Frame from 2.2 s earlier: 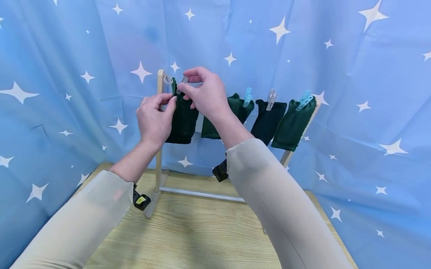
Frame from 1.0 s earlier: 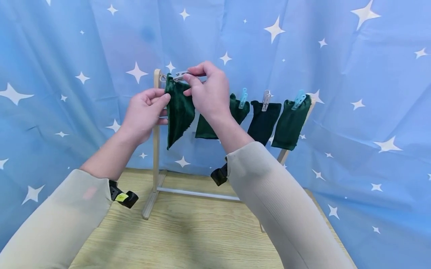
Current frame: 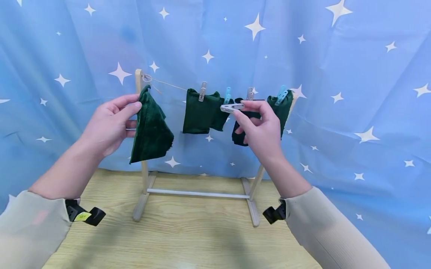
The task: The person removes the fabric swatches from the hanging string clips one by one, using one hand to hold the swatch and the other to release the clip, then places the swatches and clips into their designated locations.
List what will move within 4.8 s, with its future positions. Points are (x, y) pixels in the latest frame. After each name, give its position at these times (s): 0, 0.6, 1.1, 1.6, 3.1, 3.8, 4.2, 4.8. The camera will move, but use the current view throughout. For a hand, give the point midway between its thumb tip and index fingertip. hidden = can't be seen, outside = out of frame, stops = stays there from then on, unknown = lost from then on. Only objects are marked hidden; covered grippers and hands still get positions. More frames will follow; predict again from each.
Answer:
dark green velvet swatch: (151, 130) (140, 144) (133, 156) (119, 169) (109, 192) (108, 193) (103, 197) (103, 197)
clear gray clothespin: (232, 108) (268, 141) (277, 164) (281, 180) (276, 201) stops
left hand: (148, 98) (140, 112) (132, 125) (117, 139) (114, 167) (113, 171) (108, 177) (99, 182)
right hand: (244, 107) (278, 141) (287, 163) (290, 180) (284, 202) stops

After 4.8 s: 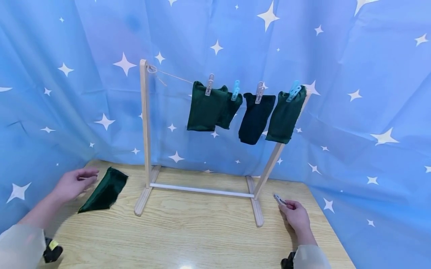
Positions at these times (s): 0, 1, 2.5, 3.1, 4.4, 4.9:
left hand: (102, 176) (97, 203) (124, 176) (132, 178) (120, 182) (109, 190)

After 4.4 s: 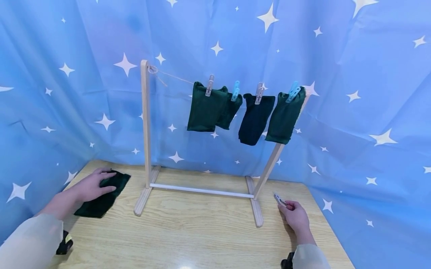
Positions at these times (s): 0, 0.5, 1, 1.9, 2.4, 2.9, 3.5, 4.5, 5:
dark green velvet swatch: (104, 195) (99, 193) (92, 189) (79, 181) stops
left hand: (119, 182) (109, 190) unknown
right hand: (289, 204) (289, 204) (289, 204) (290, 204) (299, 199) (295, 180) (279, 161) (240, 123) (228, 95)

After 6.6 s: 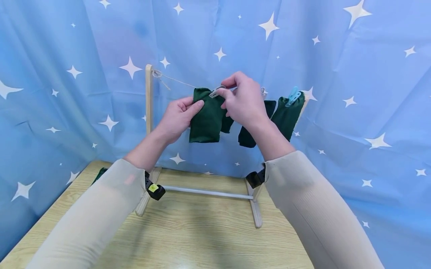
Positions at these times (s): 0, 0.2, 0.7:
green fabric swatch: (207, 117) (207, 118) (192, 132)
clear gray clothespin: (217, 92) (223, 89) (253, 109)
left hand: (211, 102) (210, 103) (197, 114)
right hand: (225, 88) (233, 85) (262, 109)

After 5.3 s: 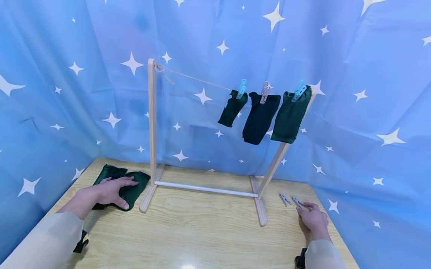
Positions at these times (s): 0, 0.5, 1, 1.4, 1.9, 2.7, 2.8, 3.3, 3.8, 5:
right hand: (309, 205) (309, 206) (309, 207) (308, 207) (309, 206) (307, 205) (307, 205) (308, 204) (316, 191) (268, 100)

